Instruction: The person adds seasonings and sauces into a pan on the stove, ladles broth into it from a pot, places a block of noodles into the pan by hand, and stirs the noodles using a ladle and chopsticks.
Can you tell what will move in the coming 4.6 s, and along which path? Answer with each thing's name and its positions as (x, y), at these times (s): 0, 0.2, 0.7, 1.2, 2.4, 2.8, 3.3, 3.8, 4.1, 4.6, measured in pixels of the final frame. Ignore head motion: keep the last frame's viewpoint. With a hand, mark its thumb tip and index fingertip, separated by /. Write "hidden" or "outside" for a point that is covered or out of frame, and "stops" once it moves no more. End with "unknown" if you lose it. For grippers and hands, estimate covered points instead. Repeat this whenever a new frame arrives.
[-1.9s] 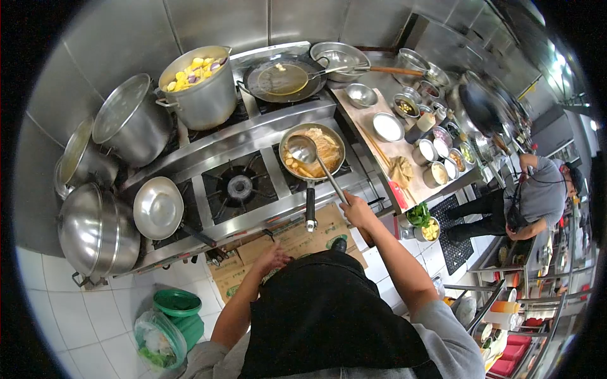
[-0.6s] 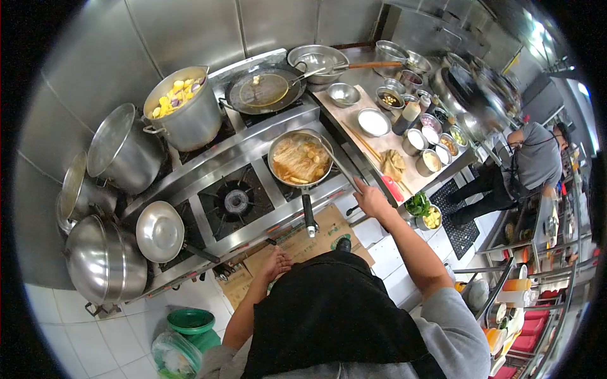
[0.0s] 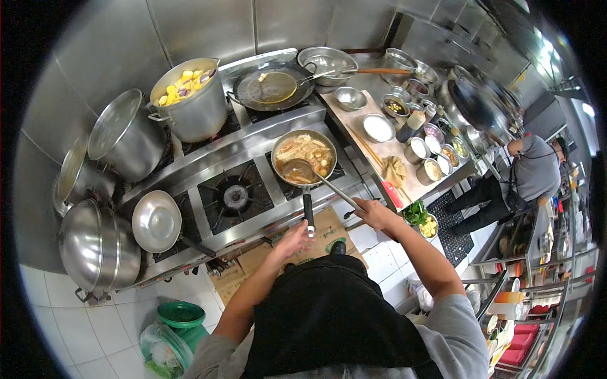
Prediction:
long metal ladle with wooden handle: (340, 192) (336, 195) (341, 188) (356, 165) (346, 177) (325, 185) (335, 186) (357, 175) (350, 174) (354, 169)
left hand: (305, 221)/(311, 226) (304, 217)/(313, 224) (291, 221)/(301, 226) (295, 219)/(302, 223) (279, 251)/(279, 253) (270, 289)/(266, 289) (269, 280)/(265, 285) (273, 268)/(273, 273) (285, 268)/(282, 271) (287, 266)/(285, 271)
right hand: (357, 213)/(352, 197) (348, 213)/(343, 204) (357, 196)/(353, 196) (371, 183)/(365, 169) (357, 194)/(354, 186) (335, 205)/(334, 192) (350, 195)/(349, 197) (368, 195)/(367, 179) (364, 194)/(362, 178) (366, 184)/(362, 168)

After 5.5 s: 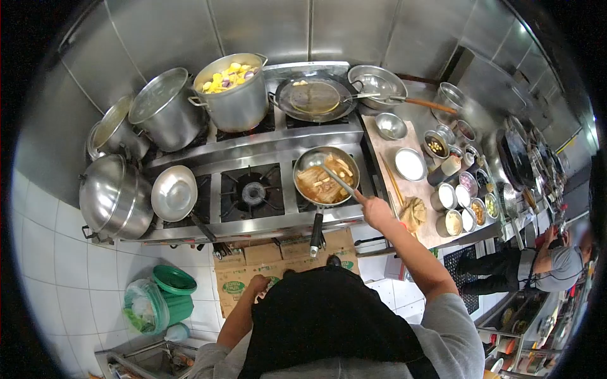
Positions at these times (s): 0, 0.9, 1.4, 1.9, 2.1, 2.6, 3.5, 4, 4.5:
long metal ladle with wooden handle: (351, 191) (351, 198) (325, 214) (323, 217) (331, 220) (338, 223) (338, 224) (353, 225) (363, 211)
left hand: (268, 284)/(267, 282) (261, 271)/(260, 276) (247, 286)/(252, 282) (248, 278)/(247, 284) stops
right hand: (368, 210)/(360, 190) (363, 223)/(362, 203) (331, 228)/(331, 227) (327, 232)/(326, 227) (332, 239)/(336, 227) (341, 244)/(346, 229) (341, 241)/(346, 229) (362, 243)/(362, 223) (372, 231)/(372, 209)

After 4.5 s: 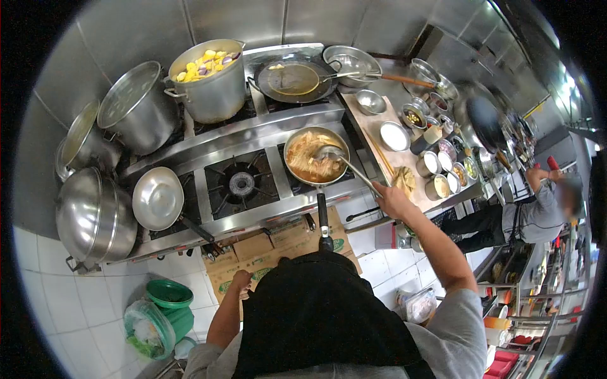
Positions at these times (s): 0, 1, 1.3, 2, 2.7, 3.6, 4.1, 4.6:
long metal ladle with wooden handle: (368, 183) (355, 176) (349, 177) (341, 180) (345, 189) (338, 198) (363, 190) (360, 190)
right hand: (379, 201)/(376, 180) (359, 193)/(359, 174) (357, 195)/(352, 175) (358, 199)/(350, 180) (357, 208)/(356, 190) (347, 218)/(349, 206) (369, 211)/(372, 195) (362, 205)/(364, 192)

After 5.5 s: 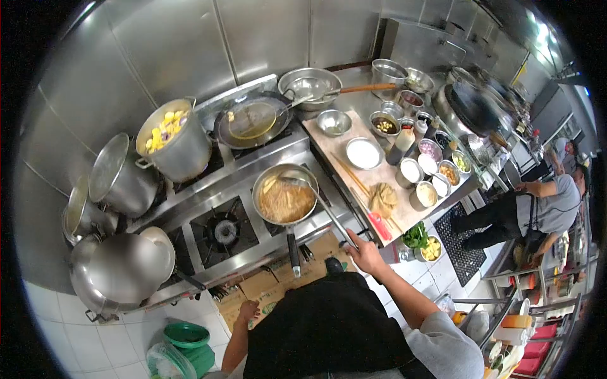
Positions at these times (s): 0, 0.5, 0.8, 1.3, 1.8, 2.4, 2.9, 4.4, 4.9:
long metal ladle with wooden handle: (337, 223) (356, 150) (357, 155) (367, 158) stops
long wooden chopstick: (360, 188) (360, 188) (360, 188) (360, 188) (360, 188) (360, 188) hidden (363, 192) (373, 209)
long wooden chopstick: (363, 187) (363, 187) (363, 187) (363, 187) (363, 187) (363, 187) hidden (366, 191) (378, 205)
left hand: (261, 304)/(261, 307) (276, 312)/(280, 315) (283, 315)/(289, 314) (294, 304)/(294, 304) (349, 324)/(362, 312) (301, 321)/(300, 317) (331, 300)/(331, 295) (361, 264)/(360, 265) (375, 234)/(375, 241)
right hand: (351, 247)/(351, 228) (374, 171)/(372, 153) (376, 173)/(378, 154) (347, 255)/(343, 242) (331, 306)/(300, 303) outside outside (389, 224)/(391, 217) (396, 237)/(394, 240)

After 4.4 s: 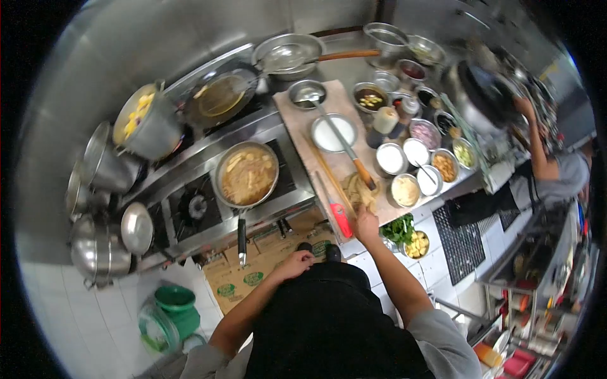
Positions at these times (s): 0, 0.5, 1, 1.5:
long wooden chopstick: (330, 177) (330, 203) (239, 177) (201, 219)
long wooden chopstick: (334, 176) (336, 199) (297, 194) (275, 205)
left hand: (313, 260)/(313, 260) (321, 235)/(326, 239) (243, 214)/(248, 215) (187, 233)/(190, 230)
right hand: (354, 219)/(359, 210) (350, 240)/(348, 243) (302, 259)/(298, 250) (296, 230)/(294, 219)

